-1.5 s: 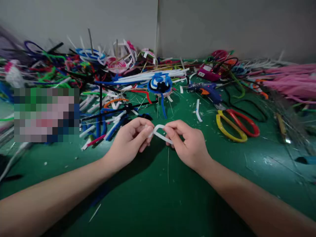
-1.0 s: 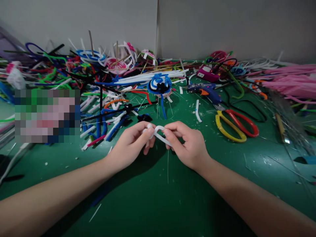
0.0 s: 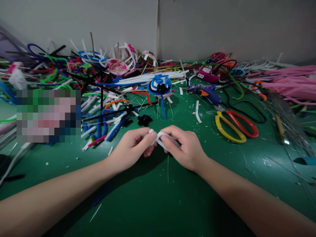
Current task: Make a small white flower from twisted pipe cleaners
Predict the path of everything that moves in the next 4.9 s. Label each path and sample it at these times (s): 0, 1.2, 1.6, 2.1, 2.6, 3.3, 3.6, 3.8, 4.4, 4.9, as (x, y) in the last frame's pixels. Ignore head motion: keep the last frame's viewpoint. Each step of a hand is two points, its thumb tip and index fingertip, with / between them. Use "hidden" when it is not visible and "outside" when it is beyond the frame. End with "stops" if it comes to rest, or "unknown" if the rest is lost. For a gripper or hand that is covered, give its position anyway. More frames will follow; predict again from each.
right hand: (162, 138)/(159, 138) (162, 139)/(159, 142) (161, 139)/(159, 143) (161, 140)/(159, 143) (161, 139)/(159, 144) (161, 142)/(160, 146) (158, 143)/(161, 147) (158, 143)/(164, 148) (158, 143)/(167, 150) (158, 143)/(167, 150)

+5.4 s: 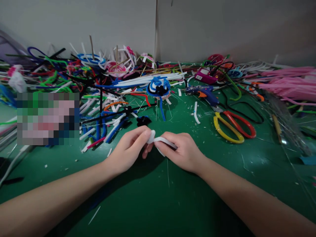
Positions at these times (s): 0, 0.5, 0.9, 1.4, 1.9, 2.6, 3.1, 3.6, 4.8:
left hand: (152, 130)/(151, 147) (155, 135)/(153, 147) (157, 139)/(152, 152) (159, 140)/(153, 153) (156, 135)/(152, 145) (157, 136)/(156, 151) (155, 134)/(157, 147) (155, 134)/(156, 138) (157, 136)/(155, 145)
right hand: (156, 145)/(165, 152) (160, 139)/(158, 141) (159, 138)/(162, 144) (161, 136)/(164, 139) (161, 139)/(156, 132) (159, 141)/(157, 140) (162, 136)/(164, 142) (160, 137)/(164, 144) (160, 139)/(164, 144)

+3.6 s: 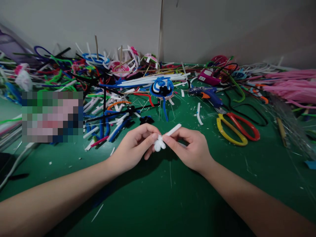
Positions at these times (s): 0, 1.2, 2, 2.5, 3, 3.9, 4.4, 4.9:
left hand: (158, 134)/(160, 138) (161, 136)/(159, 145) (161, 137)/(159, 145) stops

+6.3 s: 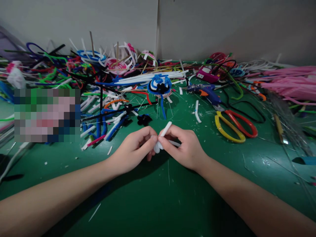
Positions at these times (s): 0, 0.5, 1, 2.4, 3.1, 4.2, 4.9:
left hand: (159, 137)/(157, 146) (159, 137)/(158, 145) (160, 137)/(159, 148) (156, 137)/(156, 147) (153, 134)/(156, 143) (154, 132)/(155, 152) (159, 135)/(151, 153)
right hand: (160, 139)/(160, 140) (160, 139)/(163, 142) (160, 138)/(160, 139) (161, 139)/(161, 140) (160, 137)/(161, 139) (165, 141)/(162, 140) (161, 154)/(153, 150)

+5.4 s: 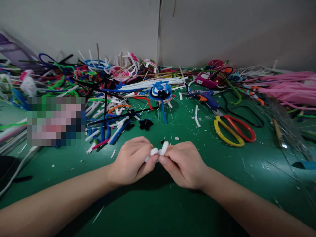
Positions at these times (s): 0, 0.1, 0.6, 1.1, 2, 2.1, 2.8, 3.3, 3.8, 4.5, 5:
white pipe cleaner flower: (157, 153) (157, 155) (163, 174) (163, 173) (164, 174) (164, 174) (159, 159) (156, 145) (159, 146) (158, 143) (159, 143)
left hand: (156, 152)/(153, 165) (156, 156)/(155, 168) (162, 172)/(155, 182) (163, 172)/(155, 183) (163, 173)/(153, 185) (163, 173)/(153, 185) (158, 157)/(148, 171) (156, 142)/(149, 161) (159, 146)/(152, 161) (159, 142)/(154, 159) (159, 143)/(155, 158)
right hand: (160, 158)/(163, 165) (162, 157)/(163, 164) (173, 134)/(164, 137) (164, 135)/(160, 135) (165, 138)/(161, 130) (166, 138)/(161, 130) (165, 137)/(159, 134) (171, 136)/(165, 132) (162, 152)/(158, 150) (161, 148)/(159, 150) (160, 149)/(159, 150)

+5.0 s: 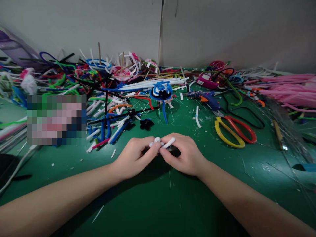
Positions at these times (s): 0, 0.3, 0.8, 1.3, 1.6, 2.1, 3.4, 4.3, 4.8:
right hand: (161, 149)/(160, 150) (161, 150)/(161, 150) (161, 150)/(159, 153) (163, 149)/(161, 156) (163, 149)/(160, 146) (163, 146)/(162, 145) (162, 147)/(158, 147) (163, 142)/(160, 141) (162, 142)/(161, 148)

